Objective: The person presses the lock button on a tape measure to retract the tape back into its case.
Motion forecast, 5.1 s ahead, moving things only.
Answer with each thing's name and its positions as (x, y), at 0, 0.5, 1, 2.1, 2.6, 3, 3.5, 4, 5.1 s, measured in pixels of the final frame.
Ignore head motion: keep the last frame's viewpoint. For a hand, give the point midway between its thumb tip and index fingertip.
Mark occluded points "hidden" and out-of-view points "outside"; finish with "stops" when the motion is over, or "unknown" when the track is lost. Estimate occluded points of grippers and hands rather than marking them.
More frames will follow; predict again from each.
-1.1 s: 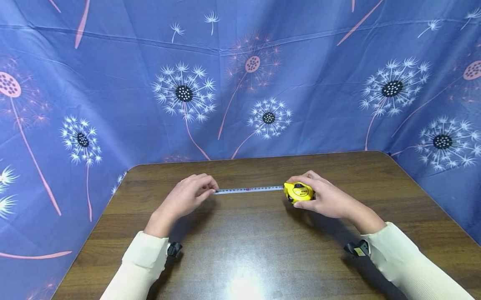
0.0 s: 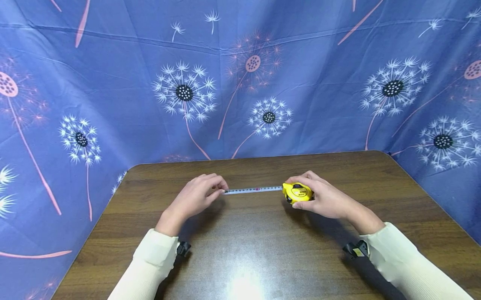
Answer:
yellow tape measure: (298, 193) (297, 193) (295, 195) (290, 194) (287, 194) (285, 195) (282, 195) (280, 196) (276, 196)
left hand: (228, 193) (231, 192) (234, 192) (243, 192) (246, 191) (248, 191) (249, 191) (251, 192) (255, 191)
right hand: (295, 196) (294, 197) (293, 197) (287, 198) (285, 198) (282, 198) (279, 199) (276, 199) (273, 199)

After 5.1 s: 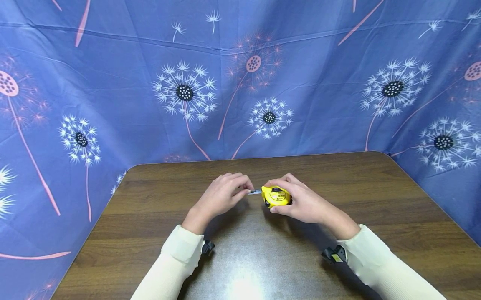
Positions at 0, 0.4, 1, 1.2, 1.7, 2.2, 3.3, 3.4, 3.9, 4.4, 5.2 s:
yellow tape measure: (277, 197) (275, 197) (273, 196) (273, 196) (273, 197) (273, 196) (277, 197) (278, 197) (292, 200) (314, 202) (337, 204)
left hand: (255, 192) (256, 191) (256, 191) (256, 190) (258, 190) (260, 190) (255, 191) (253, 191) (232, 194) (213, 197) (199, 198)
right hand: (273, 200) (271, 200) (269, 199) (269, 199) (269, 199) (269, 199) (273, 200) (274, 200) (290, 203) (311, 203) (335, 204)

